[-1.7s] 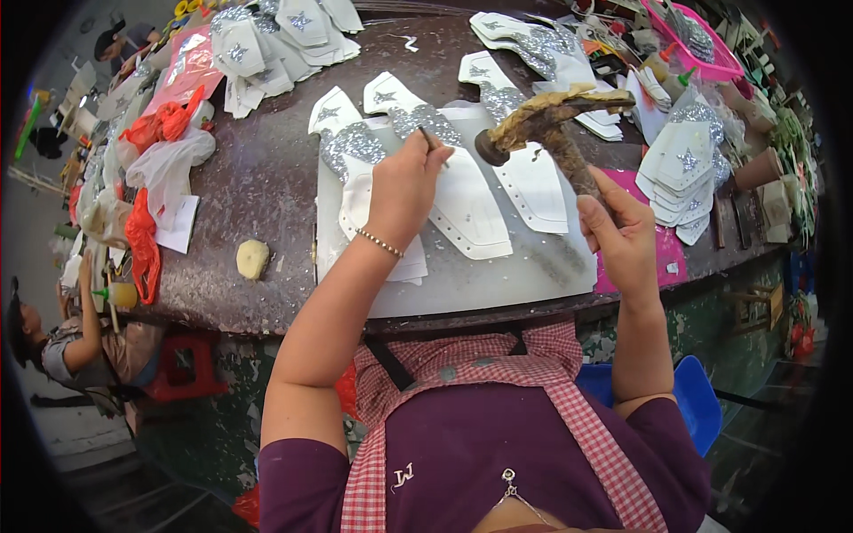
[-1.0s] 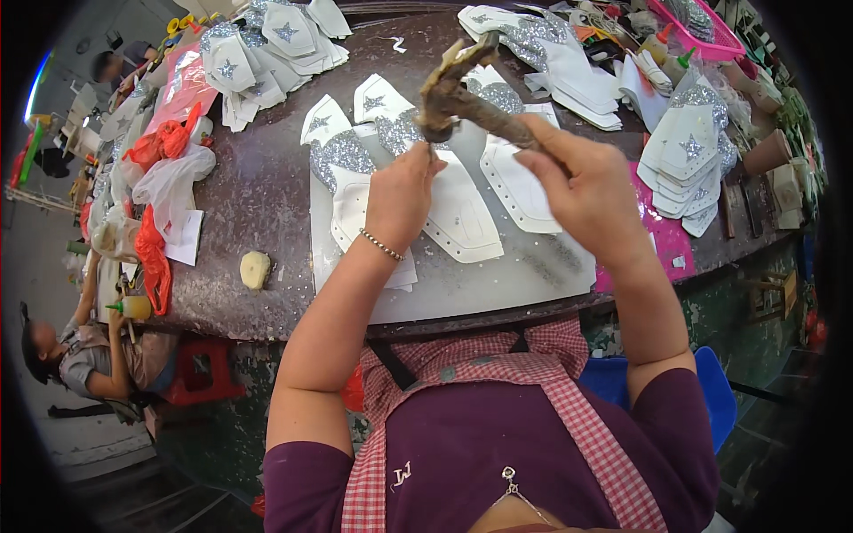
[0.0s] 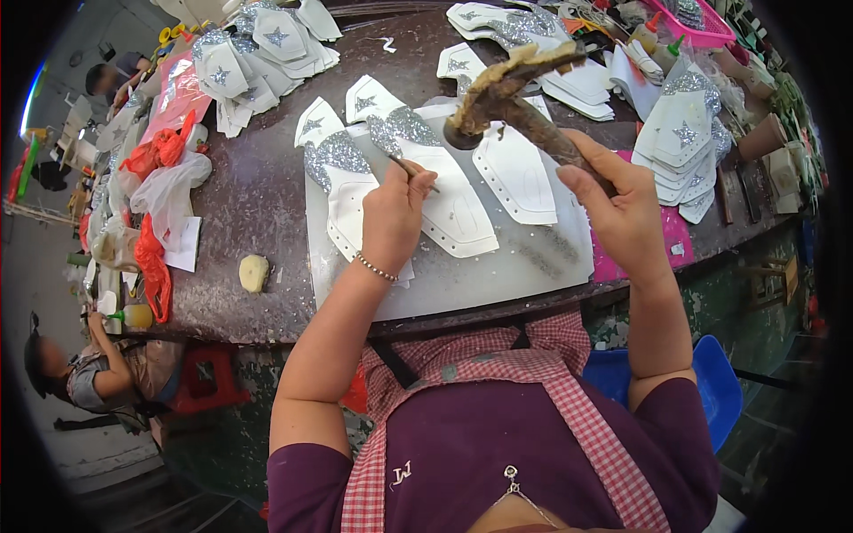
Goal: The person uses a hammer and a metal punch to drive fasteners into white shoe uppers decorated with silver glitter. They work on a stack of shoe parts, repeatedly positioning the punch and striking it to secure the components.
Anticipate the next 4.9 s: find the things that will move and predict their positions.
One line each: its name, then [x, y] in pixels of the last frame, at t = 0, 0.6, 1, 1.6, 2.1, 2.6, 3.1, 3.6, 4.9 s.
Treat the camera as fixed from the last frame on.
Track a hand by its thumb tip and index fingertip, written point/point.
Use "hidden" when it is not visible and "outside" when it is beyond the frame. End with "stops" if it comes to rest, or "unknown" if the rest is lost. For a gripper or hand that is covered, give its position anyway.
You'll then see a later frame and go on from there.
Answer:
claw hammer with wooden handle: [530, 123] [485, 143] [611, 144] [648, 93] [613, 118] [723, 80] [589, 109] [686, 86] [614, 196]
thin metal punch: [412, 173] [444, 181] [485, 120] [495, 119] [487, 125] [488, 126] [482, 119] [499, 138] hidden
white shoe upper stack with silver glitter: [344, 181] [344, 181] [344, 181] [344, 181] [344, 181] [344, 181] [344, 181] [344, 181] [322, 196]
white shoe upper stack with silver glitter: [503, 147] [503, 147] [503, 147] [503, 147] [503, 147] [503, 147] [503, 147] [503, 147] [493, 132]
left hand: [427, 171]/[421, 177] [447, 184]/[436, 184] [493, 127]/[482, 134] [504, 127]/[491, 130] [501, 129]/[489, 136] [505, 131]/[489, 135] [502, 129]/[493, 134] [512, 147]/[500, 148] [315, 181]/[340, 168]
right hand: [563, 176]/[559, 138] [543, 184]/[529, 139] [624, 193]/[624, 164] [654, 148]/[647, 119] [627, 160]/[626, 130] [719, 117]/[704, 74] [625, 154]/[624, 124] [689, 134]/[678, 100] [478, 102]/[483, 103]

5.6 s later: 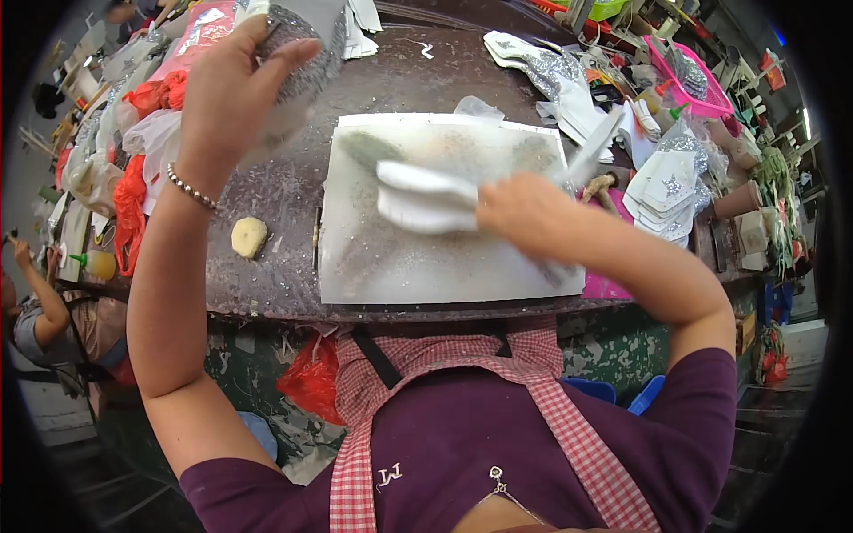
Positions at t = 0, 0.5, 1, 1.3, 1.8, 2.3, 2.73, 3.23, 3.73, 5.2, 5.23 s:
claw hammer with wooden handle: [602, 195] [602, 195] [602, 195] [602, 195] [602, 195] [609, 205] [619, 170] [267, 32] [449, 108] [485, 92] [510, 100]
thin metal punch: hidden [354, 109] hidden hidden hidden [360, 156] [366, 159] [394, 156] [374, 165] stops
white shoe upper stack with silver glitter: [291, 73] [384, 193] [388, 155] [388, 155] [377, 139] [387, 166] stops
white shoe upper stack with silver glitter: [460, 213] [561, 180] [487, 187] [527, 185] [523, 173] stops
white shoe upper stack with silver glitter: [467, 191] [545, 151] [464, 175] [487, 171] [458, 168] stops
left hand: [305, 47]/[287, 48] [374, 114]/[363, 133] [450, 169]/[422, 143] [467, 173]/[441, 132] [426, 165]/[414, 140] [371, 155]/[370, 155] [380, 160]/[374, 163] [400, 169]/[390, 169] [390, 173]/[386, 175] [408, 177]/[398, 178] [410, 174]/[403, 179]
right hand: [505, 221]/[500, 221] [526, 53]/[512, 74] [463, 144]/[484, 125] [508, 141]/[501, 110] [543, 172]/[550, 140] [625, 235]/[635, 224] [638, 205]/[627, 200] [512, 143]/[501, 91] [536, 183]/[531, 150] [548, 185]/[537, 138] [557, 189]/[549, 144]

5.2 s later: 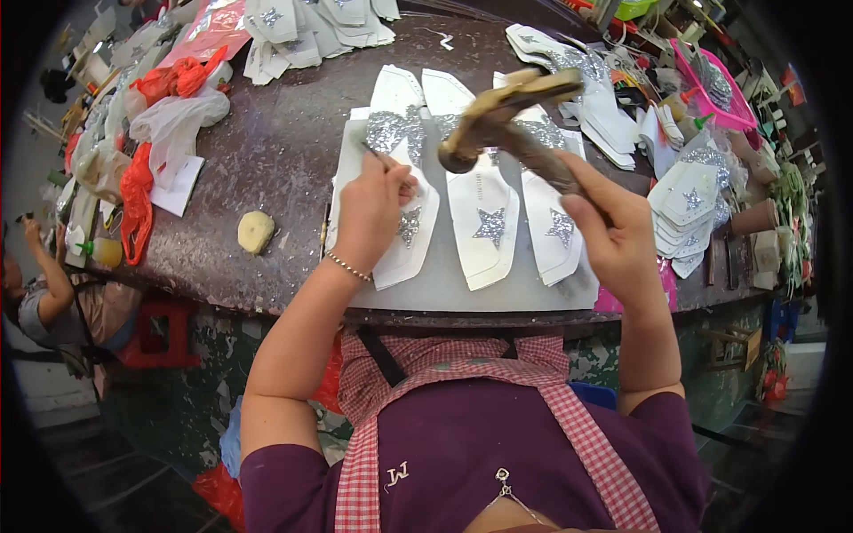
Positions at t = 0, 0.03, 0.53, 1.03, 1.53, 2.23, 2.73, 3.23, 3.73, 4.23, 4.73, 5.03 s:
claw hammer with wooden handle: [522, 144] [544, 145] [606, 177] [581, 150] [616, 166] [622, 173] [679, 160] [674, 198] [711, 178] [681, 185] [719, 196] [681, 196]
thin metal punch: [378, 159] [382, 158] [462, 152] [484, 172] [472, 157] [482, 171] [505, 178] [538, 149] [544, 159] [541, 162] [564, 177] [549, 168]
left hand: [422, 177]/[412, 177] [424, 174]/[416, 178] [478, 164]/[467, 168] [492, 170]/[478, 168] [490, 173]/[473, 178] [497, 181]/[483, 184] [508, 192]/[496, 187] [548, 163]/[539, 163] [549, 174]/[539, 171] [554, 174]/[540, 173] [564, 188]/[555, 183] [559, 180]/[548, 180]
right hand: [569, 200]/[562, 149] [578, 204]/[574, 156] [610, 231]/[610, 197] [606, 202]/[607, 158] [622, 215]/[623, 178] [626, 223]/[627, 187] [644, 220]/[649, 176] [660, 241]/[663, 211] [690, 224]/[696, 191] [666, 229]/[671, 199] [684, 236]/[696, 201] [667, 240]/[674, 208]

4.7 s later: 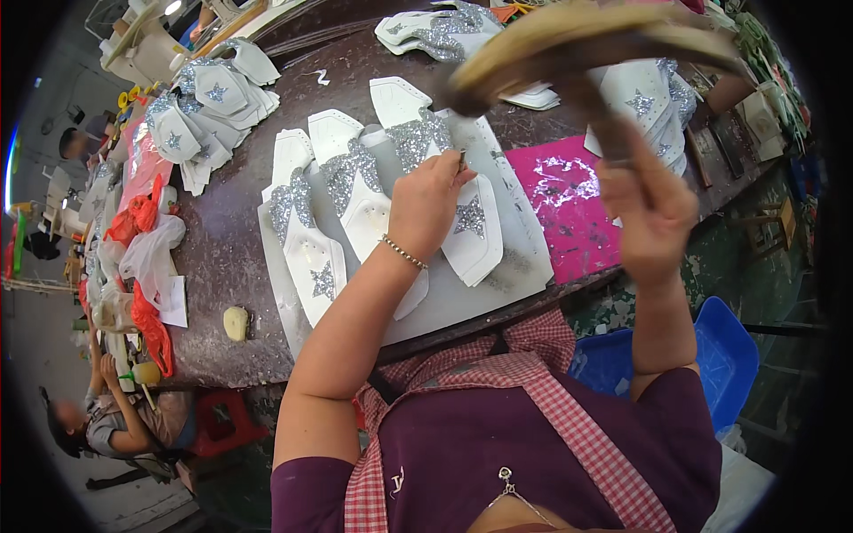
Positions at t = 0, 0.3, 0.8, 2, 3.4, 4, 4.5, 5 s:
claw hammer with wooden handle: [597, 109] [552, 134] [667, 100] [485, 167] [460, 207] [461, 77] [394, 189] [450, 77]
thin metal punch: [461, 161] [442, 161] [471, 164] hidden [274, 298] stops
thicker metal punch: hidden hidden hidden hidden [312, 233] [331, 228] [308, 234] [333, 240]
left hand: [466, 172]/[454, 172] [456, 167]/[448, 172] [481, 178]/[466, 177] [288, 292]/[286, 293] [326, 236]/[323, 239] [341, 240]/[332, 240] [327, 236]/[323, 241] [342, 252]/[335, 251]
right hand: [599, 176]/[599, 120] [590, 184]/[583, 140] [628, 173]/[626, 123] [524, 208]/[515, 170] [493, 255]/[488, 218] [479, 190]/[444, 132] [444, 226]/[428, 188] [444, 192]/[413, 141]

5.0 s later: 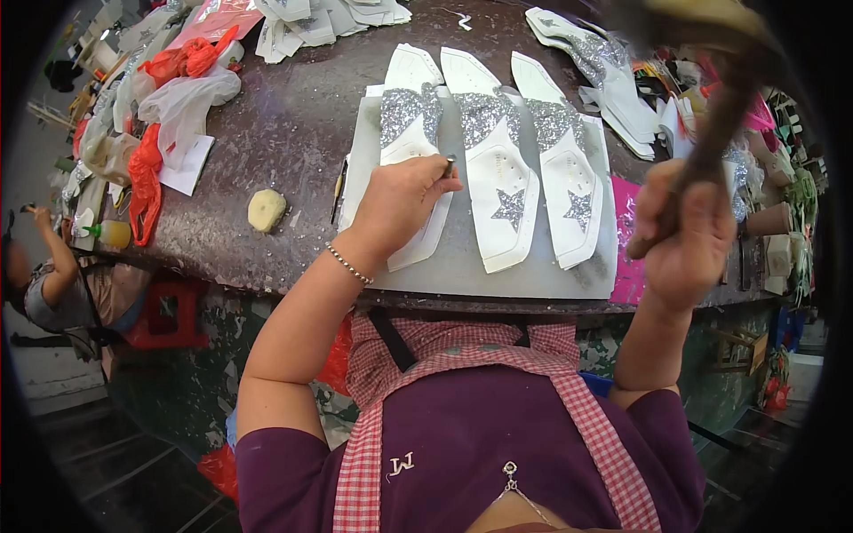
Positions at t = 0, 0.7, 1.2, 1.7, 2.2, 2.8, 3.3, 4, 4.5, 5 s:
claw hammer with wooden handle: [717, 127] [568, 160] [547, 163] [564, 176] [547, 173] [595, 147] [507, 175] [574, 168] [678, 137] [548, 194]
thicker metal punch: [449, 167] [428, 169] [442, 176] [424, 184] [403, 179] [411, 213] [437, 210] [412, 213] [423, 196] [430, 221]
left hand: [454, 183]/[445, 178] [442, 185]/[434, 184] [447, 188]/[436, 185] [439, 201]/[429, 196] [426, 197]/[418, 196] [428, 226]/[425, 218] [435, 214]/[425, 215] [425, 226]/[417, 222] [432, 217]/[419, 214] [429, 227]/[418, 228]
right hand: [667, 183]/[656, 135] [596, 215]/[596, 179] [584, 217]/[585, 176] [595, 228]/[593, 191] [580, 226]/[581, 183] [611, 207]/[607, 161] [566, 235]/[557, 190] [605, 229]/[602, 185] [685, 215]/[667, 159] [584, 249]/[583, 204]

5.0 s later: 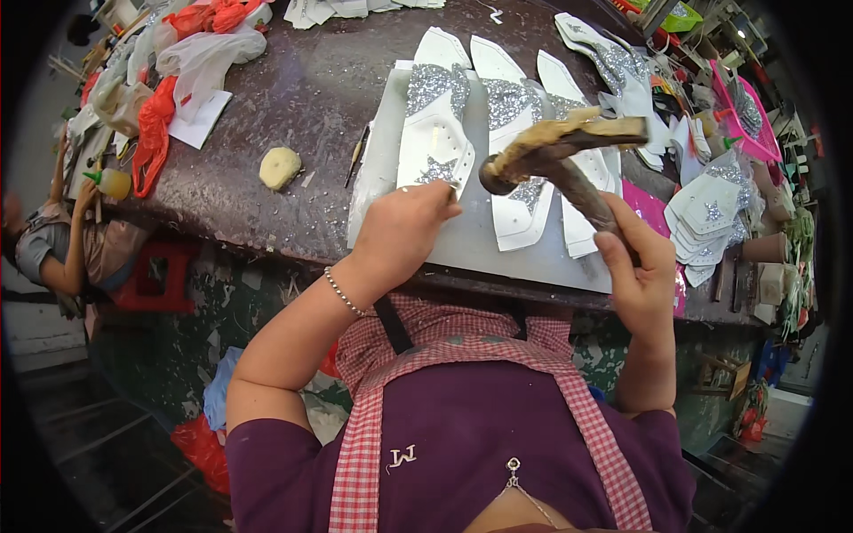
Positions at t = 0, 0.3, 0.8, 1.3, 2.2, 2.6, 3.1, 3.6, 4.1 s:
claw hammer with wooden handle: [570, 180] [636, 216] [660, 249] [767, 211] [746, 211] [667, 190] [746, 217] [674, 203] [654, 199]
thicker metal punch: [449, 195] [405, 150] [541, 140] [560, 149] [546, 154] [527, 143] [551, 174] [527, 169] [519, 164]
left hand: [448, 200]/[436, 201] [427, 151]/[427, 156] [549, 150]/[540, 150] [560, 164]/[549, 158] [553, 169]/[541, 165] [544, 161]/[534, 164] [549, 185]/[544, 178] [537, 186]/[528, 183] [538, 185]/[531, 183]
right hand: [600, 237]/[602, 194] [639, 262]/[644, 230] [658, 282]/[663, 257] [736, 245]/[735, 206] [717, 249]/[721, 212] [673, 243]/[679, 212] [719, 257]/[726, 211] [682, 253]/[688, 222] [668, 255]/[678, 222]

